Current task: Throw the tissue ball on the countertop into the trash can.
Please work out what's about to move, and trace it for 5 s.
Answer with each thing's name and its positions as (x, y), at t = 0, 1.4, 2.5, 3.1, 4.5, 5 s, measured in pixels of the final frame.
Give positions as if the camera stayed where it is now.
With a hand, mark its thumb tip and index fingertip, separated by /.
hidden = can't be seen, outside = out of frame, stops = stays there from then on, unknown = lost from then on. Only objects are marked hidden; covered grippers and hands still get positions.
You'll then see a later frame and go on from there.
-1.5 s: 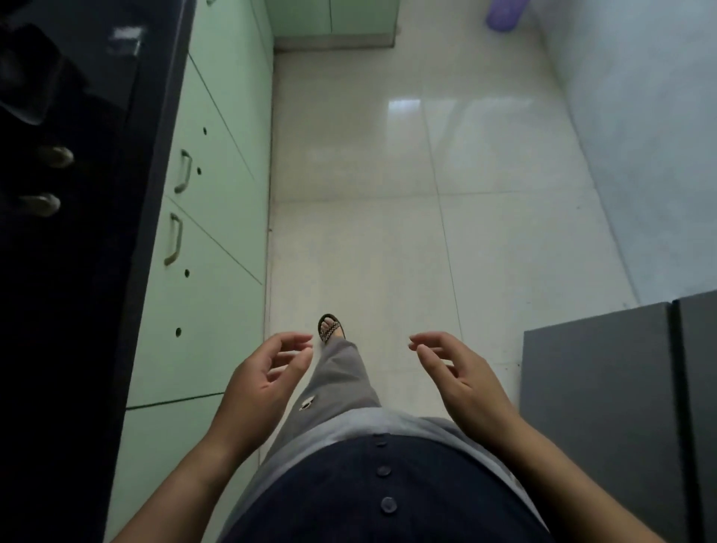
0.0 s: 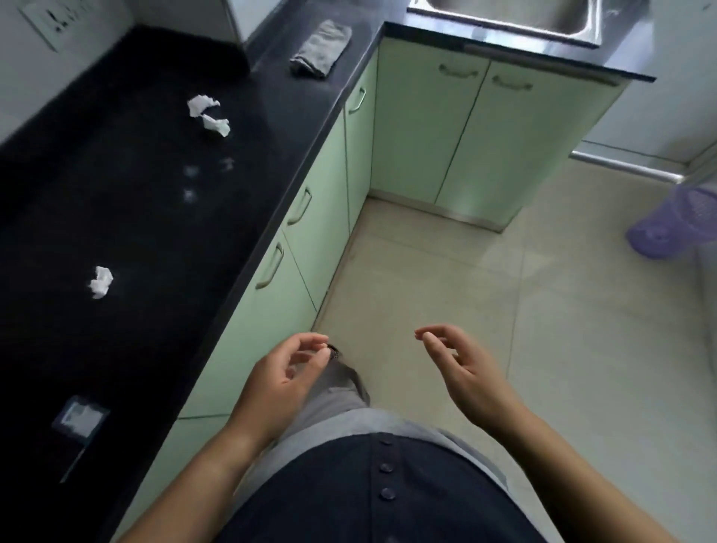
crumpled white tissue: (202, 105) (202, 105) (190, 99) (132, 209) hidden hidden
crumpled white tissue: (101, 282) (101, 282) (101, 282) (101, 282) (152, 236) (415, 137)
left hand: (328, 348)/(331, 343) (189, 136)/(166, 135) (185, 134)/(164, 134) (134, 264)/(117, 273) (110, 285)/(91, 292) (350, 143)/(347, 146)
right hand: (423, 335)/(412, 334) (207, 124)/(197, 118) (191, 96)/(184, 102) (125, 218)/(125, 223) (135, 246)/(138, 246) (395, 137)/(402, 139)

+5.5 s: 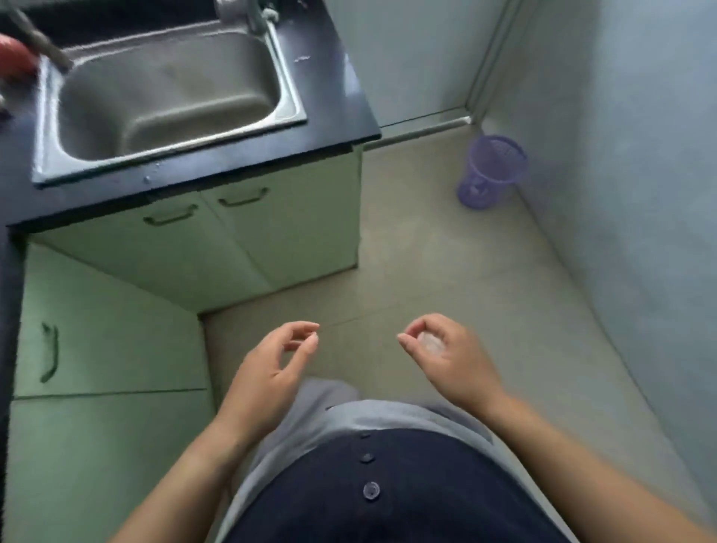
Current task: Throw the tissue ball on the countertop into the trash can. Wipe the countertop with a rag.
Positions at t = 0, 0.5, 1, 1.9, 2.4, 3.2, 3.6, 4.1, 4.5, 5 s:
crumpled white tissue: (431, 343) (511, 215) (601, 166) (612, 66) (513, 143) (481, 178) stops
left hand: (318, 336)/(323, 330) (410, 152)/(415, 155) (529, 91)/(530, 95) (561, 23)/(560, 27) (487, 122)/(481, 120) (495, 106)/(486, 106) outside/(557, 5) outside outside (661, 112)/(638, 118)
right hand: (398, 337)/(407, 346) (494, 188)/(494, 195) (595, 136)/(594, 135) (611, 37)/(613, 36) (513, 128)/(513, 129) (515, 123)/(513, 133) (594, 5)/(582, 17) outside outside (653, 57)/(627, 82)

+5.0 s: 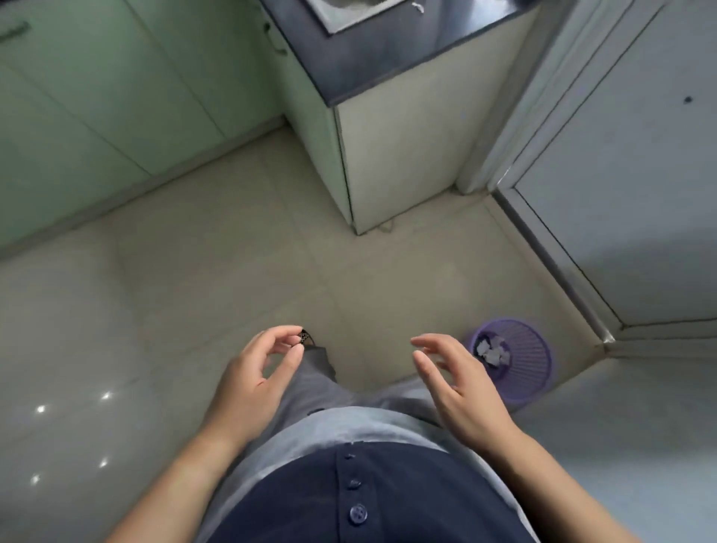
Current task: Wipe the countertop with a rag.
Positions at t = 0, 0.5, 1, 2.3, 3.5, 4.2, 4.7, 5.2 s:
left hand: (298, 351)/(307, 335) (64, 244)/(89, 239) (4, 114)/(22, 118) outside outside outside outside outside
right hand: (416, 356)/(406, 347) (148, 210)/(167, 212) (95, 80)/(108, 92) outside outside outside outside outside

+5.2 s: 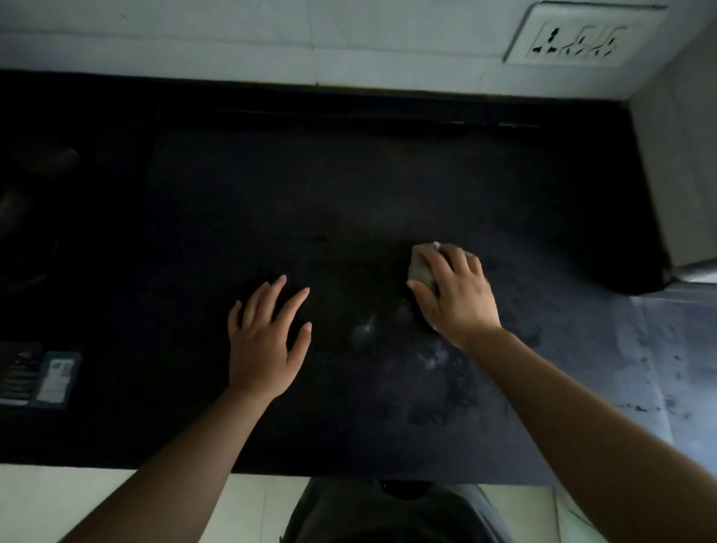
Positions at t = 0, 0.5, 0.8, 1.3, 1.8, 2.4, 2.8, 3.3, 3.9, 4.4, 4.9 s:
gray textured rag: (435, 266) (445, 273) (486, 283) (470, 300) (451, 325) (370, 308) (372, 298) (376, 284) (370, 251) (341, 348) (316, 395)
left hand: (307, 323)/(304, 294) (307, 323)/(303, 292) (316, 370)/(300, 335) (350, 415)/(327, 375) (350, 414)/(332, 376) (225, 344)/(231, 306) (225, 343)/(232, 306) (224, 342)/(231, 305) (225, 341)/(232, 305) (218, 345)/(227, 313) (217, 426)/(225, 378)
right hand: (410, 278)/(422, 248) (422, 297)/(423, 273) (460, 304)/(463, 279) (445, 311)/(457, 290) (419, 338)/(432, 319) (341, 319)/(359, 298) (343, 297)/(365, 285) (349, 284)/(373, 273) (346, 250)/(371, 238) (315, 370)/(331, 344) (290, 419)/(306, 388)

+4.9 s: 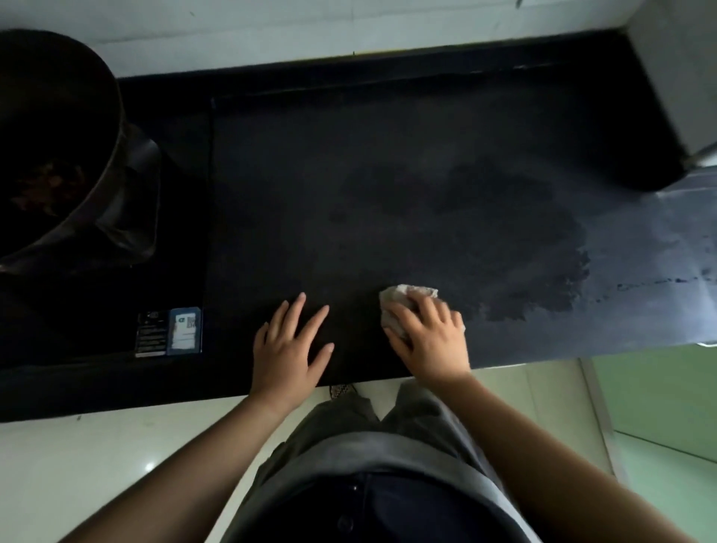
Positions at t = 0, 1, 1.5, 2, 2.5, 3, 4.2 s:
gray textured rag: (408, 307) (343, 290) (361, 299) (466, 366) outside outside outside
left hand: (329, 345)/(323, 311) (305, 343)/(287, 316) (297, 359)/(287, 324) (362, 374)/(355, 336) outside/(693, 493) outside outside
right hand: (391, 329)/(396, 305) (322, 319)/(315, 295) (329, 324)/(340, 297) (453, 364)/(464, 344) outside outside outside

